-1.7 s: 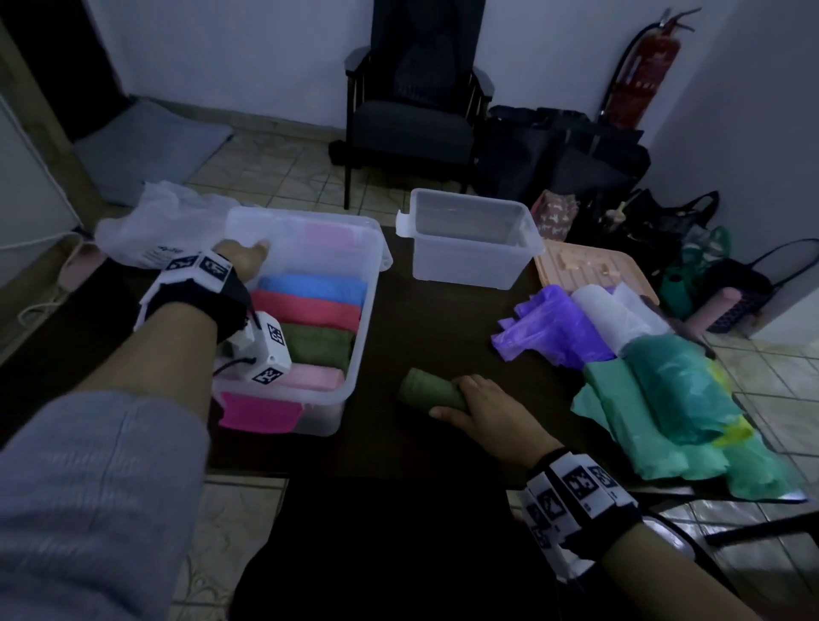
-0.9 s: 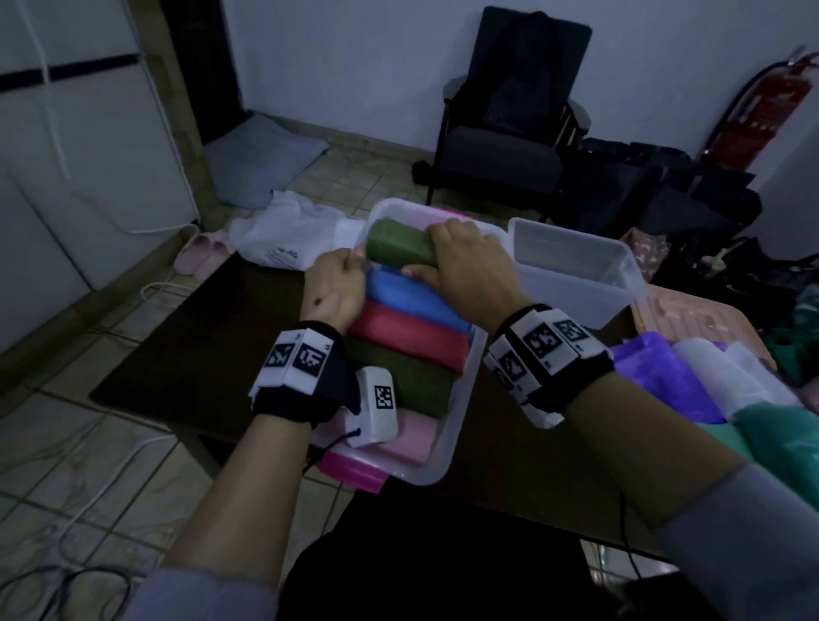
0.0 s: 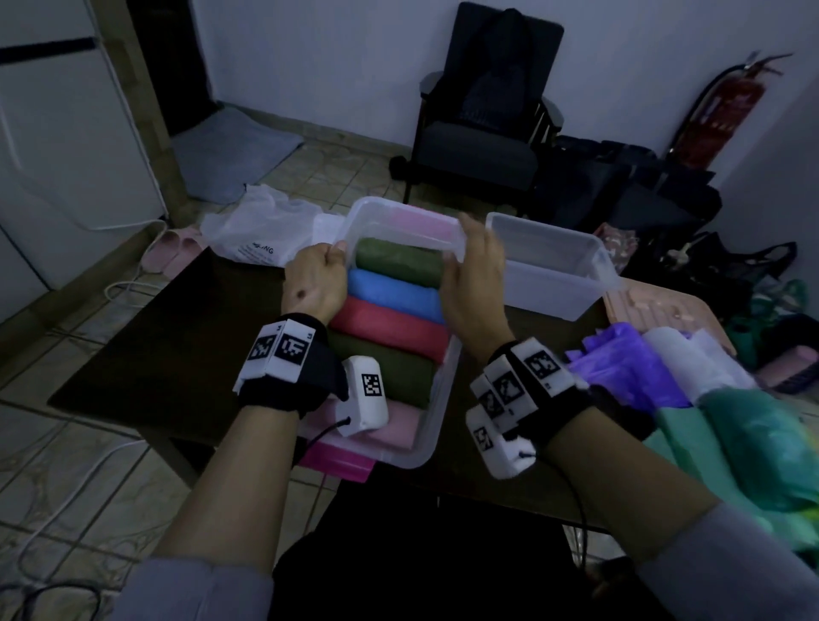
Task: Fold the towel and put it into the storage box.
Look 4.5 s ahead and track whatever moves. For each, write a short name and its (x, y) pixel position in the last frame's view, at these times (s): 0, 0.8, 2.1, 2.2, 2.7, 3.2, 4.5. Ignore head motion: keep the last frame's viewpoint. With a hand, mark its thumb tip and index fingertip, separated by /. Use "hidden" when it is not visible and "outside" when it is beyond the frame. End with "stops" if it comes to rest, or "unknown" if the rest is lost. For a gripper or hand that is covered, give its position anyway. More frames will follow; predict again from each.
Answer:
dark teal towel: (760, 446) (760, 446) (779, 441) (772, 438) (609, 411) (576, 408) (565, 396)
left hand: (337, 238)/(337, 265) (360, 254)/(327, 255) (544, 436)/(516, 396) (542, 436)/(515, 395) (537, 437)/(515, 395) (558, 447)/(515, 381) (524, 339)/(516, 318)
right hand: (451, 255)/(455, 225) (454, 305)/(430, 306) (728, 433)/(780, 433) (733, 434)/(776, 431) (573, 400)/(605, 384) (567, 361)/(570, 390) (562, 448)/(534, 399)

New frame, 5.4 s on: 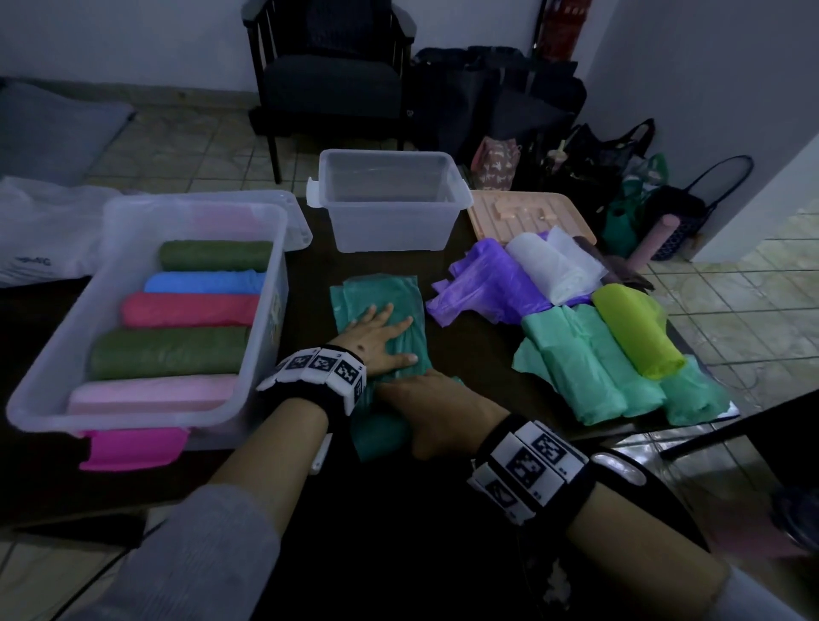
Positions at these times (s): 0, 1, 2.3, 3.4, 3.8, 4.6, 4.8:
dark teal towel: (381, 359) (385, 351) (398, 344) (413, 351) (411, 369) (410, 373) (400, 374)
left hand: (414, 357)/(408, 315) (387, 379)/(391, 372) (391, 414)/(392, 378) (395, 407)/(399, 370) (397, 390)/(396, 363) (388, 383)/(390, 355) (387, 382)/(390, 356)
right hand: (401, 438)/(378, 404) (393, 420)/(393, 382) (410, 432)/(412, 384) (412, 439)/(416, 388) (399, 408)/(404, 362) (401, 400)/(409, 344) (393, 414)/(412, 370)

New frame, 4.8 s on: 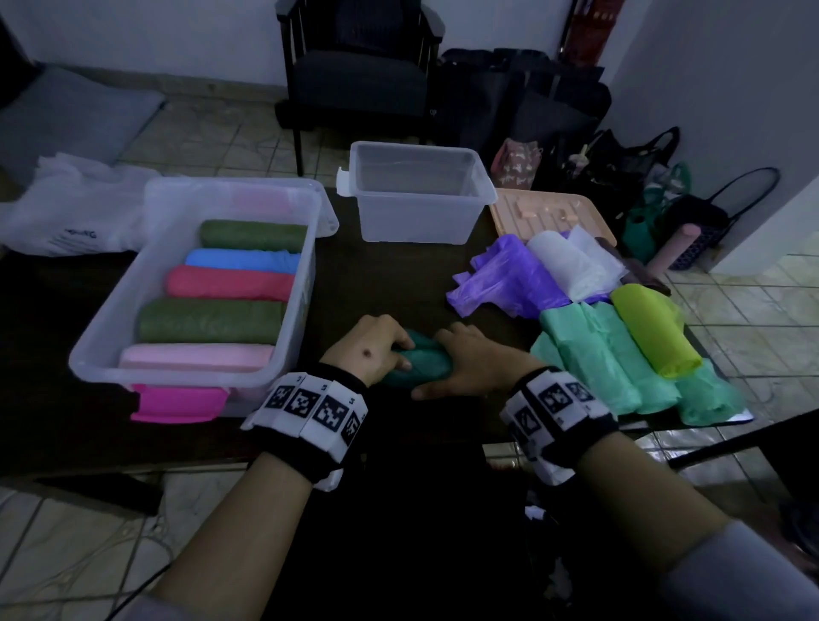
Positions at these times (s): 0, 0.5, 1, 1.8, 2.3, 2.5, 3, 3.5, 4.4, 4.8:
dark teal towel: (418, 360) (416, 334) (192, 241) (187, 323) (195, 324) (201, 321) (192, 324) stops
yellow-green towel: (655, 330) (655, 330) (655, 330) (655, 330) (655, 330) (655, 330) (655, 330) (646, 312) (429, 328) (410, 335)
left hand: (408, 364)/(411, 340) (413, 310)/(408, 277) (66, 290)/(67, 281) (122, 291)/(131, 309) (130, 288)/(127, 304) (124, 292)/(100, 277) (445, 310)/(429, 282) (459, 358)/(434, 326) (383, 337)/(371, 311) (377, 299)/(375, 328)
right hand: (413, 395)/(431, 356) (399, 358)/(413, 317) (168, 283)/(189, 219) (167, 343)/(151, 287) (177, 335)/(159, 287) (184, 292)/(179, 254) (470, 292)/(474, 260) (631, 326)/(674, 315) (437, 359)/(446, 309) (414, 359)/(421, 320)

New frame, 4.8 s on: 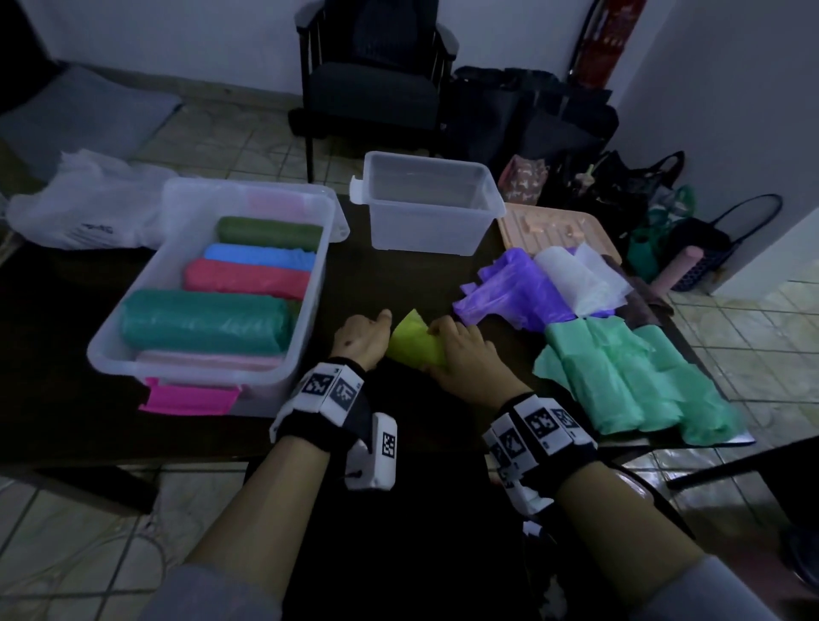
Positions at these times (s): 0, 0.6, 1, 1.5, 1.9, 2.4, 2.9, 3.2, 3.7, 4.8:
yellow-green towel: (417, 342) (423, 333) (416, 356) (416, 360) (412, 363) (405, 371) (410, 367) (418, 364) (422, 362) (420, 378)
left hand: (386, 306)/(382, 333) (392, 291)/(405, 324) (419, 340)/(405, 328) (402, 322)/(409, 318) (400, 356)/(418, 332) (402, 365)/(420, 343) (403, 362)/(402, 341) (402, 407)/(408, 363) (398, 373)/(408, 349) (402, 395)/(421, 358)
right hand: (420, 366)/(428, 328) (421, 320)/(415, 324) (430, 345)/(442, 347) (435, 373)/(405, 340) (435, 397)/(403, 361) (421, 418)/(397, 371) (417, 411)/(406, 368) (415, 397)/(412, 366) (425, 388)/(412, 357) (419, 416)/(418, 346)

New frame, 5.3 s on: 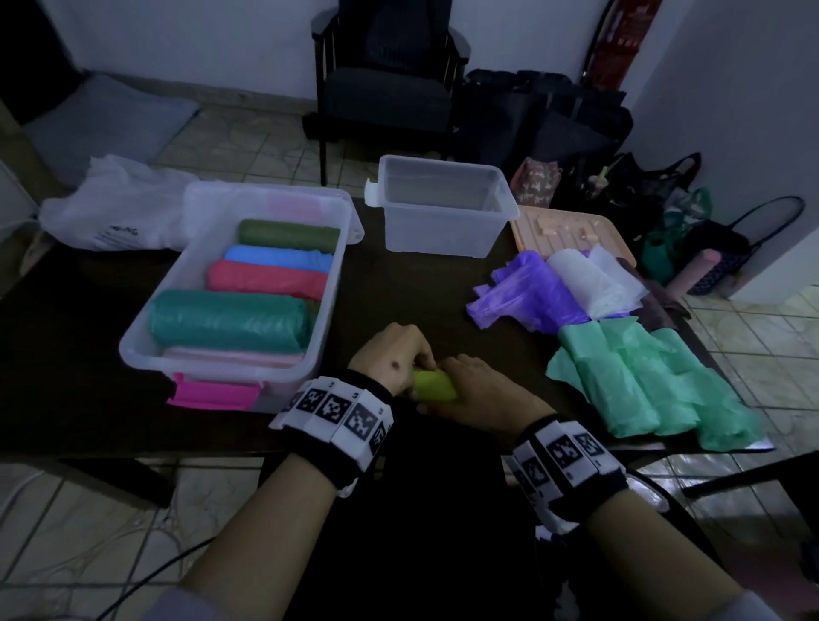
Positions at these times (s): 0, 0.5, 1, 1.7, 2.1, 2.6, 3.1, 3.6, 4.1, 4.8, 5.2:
yellow-green towel: (433, 384) (402, 285) (232, 256) (225, 279) (226, 279) (244, 280) stops
white towel: (595, 280) (595, 280) (595, 280) (595, 280) (595, 280) (595, 280) (581, 266) (576, 269) (576, 257) (478, 310) (458, 334)
left hand: (413, 393)/(434, 363) (337, 196)/(341, 170) (184, 207)/(184, 261) (201, 258)/(153, 267) (202, 258)/(160, 253) (418, 244)/(411, 236) (492, 358)/(458, 314) (496, 372)/(457, 320) (496, 372)/(457, 320) (417, 345)/(420, 316) (427, 321)/(405, 326)
right hand: (421, 407)/(429, 372) (390, 314)/(409, 280) (214, 286)/(243, 241) (202, 314)/(225, 249) (205, 313)/(228, 249) (439, 271)/(439, 242) (582, 282)/(600, 259) (565, 292)/(603, 277) (568, 273)/(606, 258) (458, 347)/(472, 310) (445, 389)/(437, 343)

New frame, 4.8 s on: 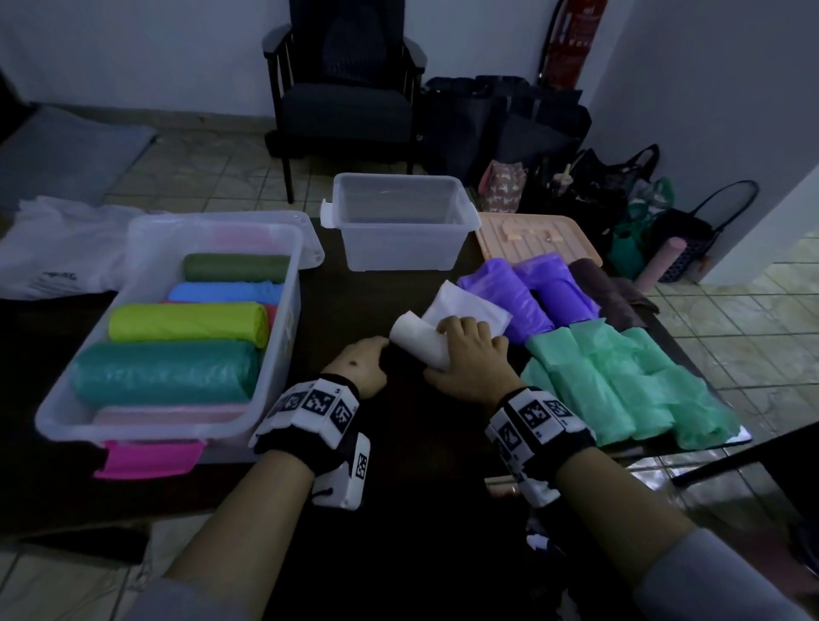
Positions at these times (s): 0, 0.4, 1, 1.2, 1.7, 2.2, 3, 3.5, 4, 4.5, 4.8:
white towel: (445, 327) (426, 354) (426, 352) (420, 350) (419, 346) (407, 366) (405, 373) (403, 368) (402, 363) (404, 367) (412, 383)
left hand: (383, 371)/(386, 339) (392, 344)/(370, 350) (423, 337)/(382, 336) (405, 323)/(391, 320) (396, 293)/(377, 281) (422, 374)/(416, 335) (427, 380)/(420, 330) (407, 364)/(407, 362) (396, 428)/(402, 374) (408, 435)/(406, 400) (416, 428)/(415, 389)
right hand: (425, 368)/(438, 328) (414, 415)/(404, 366) (411, 427)/(396, 389) (414, 428)/(397, 389) (423, 438)/(397, 401) (419, 450)/(396, 407) (404, 456)/(398, 402) (401, 434)/(406, 385) (413, 444)/(410, 373) (423, 416)/(413, 379) (428, 438)/(418, 401)

